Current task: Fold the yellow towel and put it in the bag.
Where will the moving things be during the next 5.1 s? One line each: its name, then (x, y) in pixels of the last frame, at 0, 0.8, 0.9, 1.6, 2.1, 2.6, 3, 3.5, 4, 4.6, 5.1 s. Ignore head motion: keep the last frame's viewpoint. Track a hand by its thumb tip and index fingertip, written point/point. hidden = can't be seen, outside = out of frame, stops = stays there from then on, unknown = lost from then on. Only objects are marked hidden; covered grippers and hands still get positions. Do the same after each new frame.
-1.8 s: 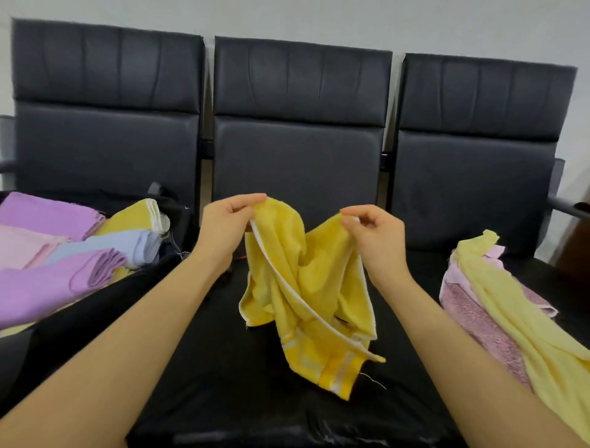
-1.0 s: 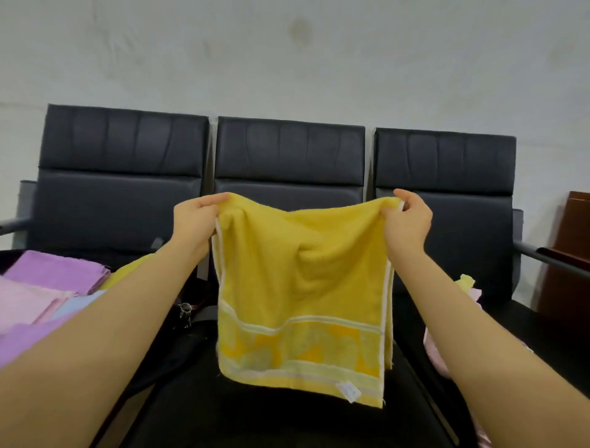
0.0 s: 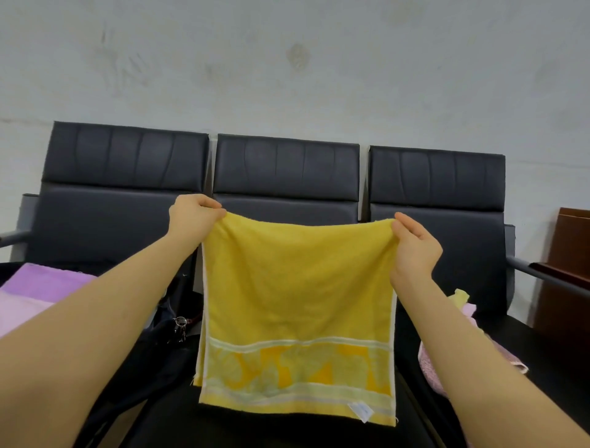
yellow towel with white stripes: (300, 314) (301, 299) (300, 307) (299, 314) (306, 321) (309, 265) (304, 275) (306, 364) (304, 355) (299, 363) (300, 390)
left hand: (222, 209)/(219, 205) (217, 210)/(216, 206) (218, 212)/(216, 209) (206, 223)/(208, 227) (211, 234)/(217, 241) (238, 211)/(242, 214) (223, 256)/(228, 258) (233, 326)/(228, 329) (241, 315)/(237, 313) (271, 357)/(265, 332) (255, 369)/(255, 352)
right hand: (395, 223)/(399, 212) (403, 229)/(406, 217) (404, 230)/(401, 224) (400, 234)/(398, 231) (398, 232)/(396, 236) (387, 214)/(381, 216) (388, 253)/(383, 256) (378, 324)/(376, 329) (366, 304)/(365, 310) (329, 353)/(328, 332) (332, 380)/(330, 363)

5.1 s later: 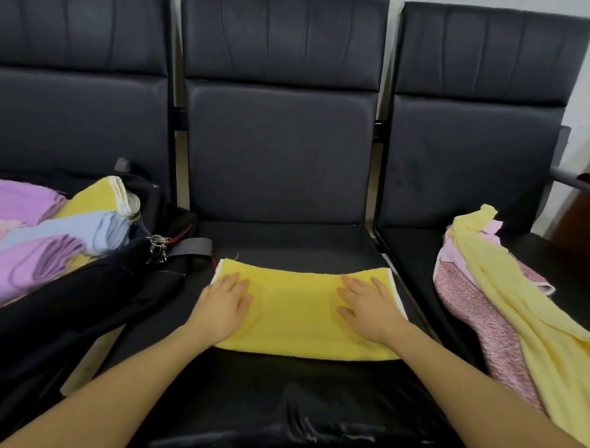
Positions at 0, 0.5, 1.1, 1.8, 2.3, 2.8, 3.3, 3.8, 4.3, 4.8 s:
yellow towel with white stripes: (301, 312) (294, 313) (278, 310) (313, 312) (307, 310) (316, 313) (299, 303) (294, 297) stops
left hand: (250, 292)/(249, 273) (225, 300)/(215, 276) (235, 256)/(225, 236) (304, 287)/(306, 271) (289, 307)/(281, 285) (308, 319)/(301, 289) (291, 313)/(280, 281) (289, 329)/(280, 317) (282, 338)/(277, 320) (270, 316)/(277, 290)
right hand: (336, 303)/(334, 285) (302, 311)/(298, 294) (266, 305)/(268, 287) (345, 296)/(357, 291) (342, 308)/(336, 290) (352, 307)/(350, 277) (313, 306)/(326, 276) (300, 329)/(300, 320) (302, 334)/(305, 337) (310, 328)/(311, 313)

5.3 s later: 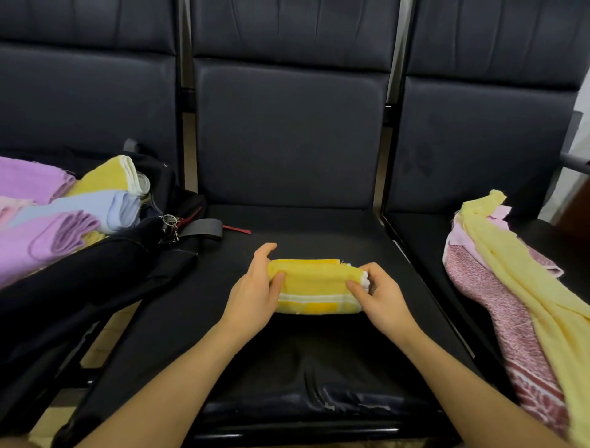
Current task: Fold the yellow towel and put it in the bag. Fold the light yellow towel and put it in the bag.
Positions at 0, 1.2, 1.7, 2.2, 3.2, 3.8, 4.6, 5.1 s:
yellow towel with white stripes: (315, 286) (313, 288) (310, 292) (270, 249) (115, 172) (132, 185) (128, 187) (114, 176)
left hand: (281, 271)/(273, 242) (281, 265)/(270, 244) (285, 273)/(281, 255) (229, 232)/(222, 220) (56, 143)/(59, 137) (88, 170)/(88, 180) (86, 167)/(87, 159) (163, 171)/(168, 157)
right hand: (347, 283)/(354, 283) (337, 268)/(353, 263) (331, 273)/(338, 266) (296, 231)/(304, 229) (110, 137)/(131, 140) (132, 156)/(130, 137) (137, 169)/(142, 158) (215, 186)/(221, 173)

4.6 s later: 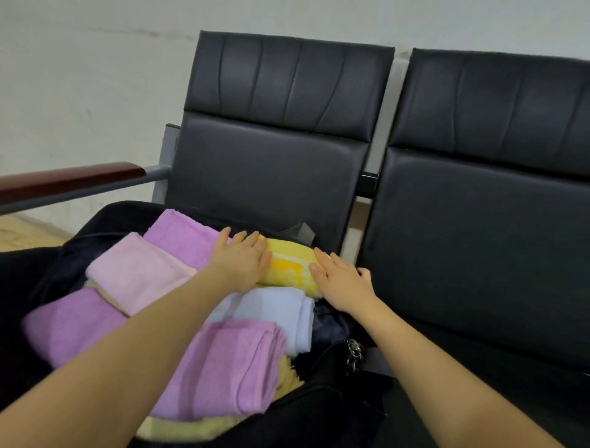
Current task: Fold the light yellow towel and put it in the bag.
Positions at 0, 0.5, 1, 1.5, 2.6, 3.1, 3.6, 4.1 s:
left hand: (267, 251)/(263, 238) (390, 309)/(384, 281) outside outside outside outside outside outside
right hand: (314, 262)/(315, 246) (448, 340)/(442, 312) outside outside outside unknown

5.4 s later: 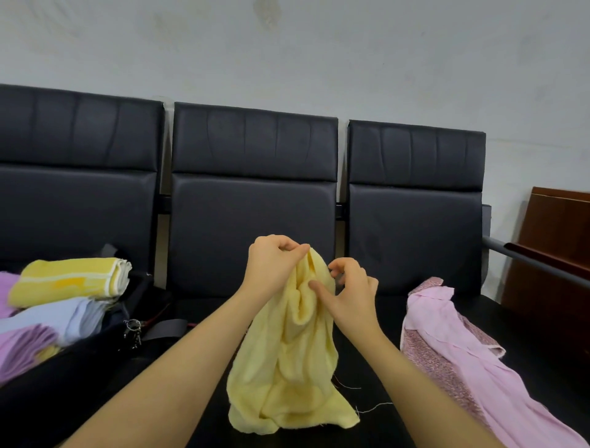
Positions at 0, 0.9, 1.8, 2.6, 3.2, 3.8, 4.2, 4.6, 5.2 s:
plain light yellow towel: (288, 351) (279, 340) (267, 313) (282, 290) (265, 318) (277, 296) (271, 307) (280, 319) (278, 321)
left hand: (306, 242)/(304, 248) (207, 228)/(215, 219) (163, 200)/(177, 193) (176, 190)/(169, 165) (164, 193)/(168, 189) (165, 179)/(171, 177) (167, 181)/(161, 194) (162, 205)/(166, 208) (170, 217)/(167, 226)
right hand: (309, 281)/(325, 269) (346, 230)/(337, 222) (370, 217)/(367, 212) (376, 209)/(384, 189) (384, 225)/(375, 217) (387, 206)/(387, 189) (399, 212)/(391, 209) (397, 220)/(393, 212) (390, 212)/(384, 223)

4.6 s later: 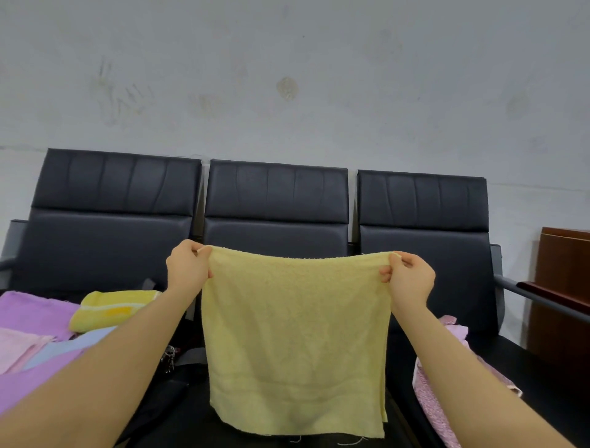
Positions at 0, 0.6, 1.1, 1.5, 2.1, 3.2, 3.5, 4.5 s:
plain light yellow towel: (297, 342) (296, 346) (295, 288) (293, 326) (297, 396) (296, 423) (292, 428) (270, 426)
left hand: (204, 247)/(207, 249) (208, 256)/(206, 263) (221, 236)/(223, 239) (213, 299)/(215, 301) (225, 347)/(220, 353) (261, 410)/(253, 381) (243, 399)/(236, 377) (256, 368)/(257, 343)
right hand: (396, 259)/(392, 252) (390, 253)/(385, 262) (378, 239)/(371, 243) (382, 298)/(375, 301) (368, 343)/(367, 351) (333, 405)/(329, 378) (322, 408)/(319, 384) (272, 414)/(270, 399)

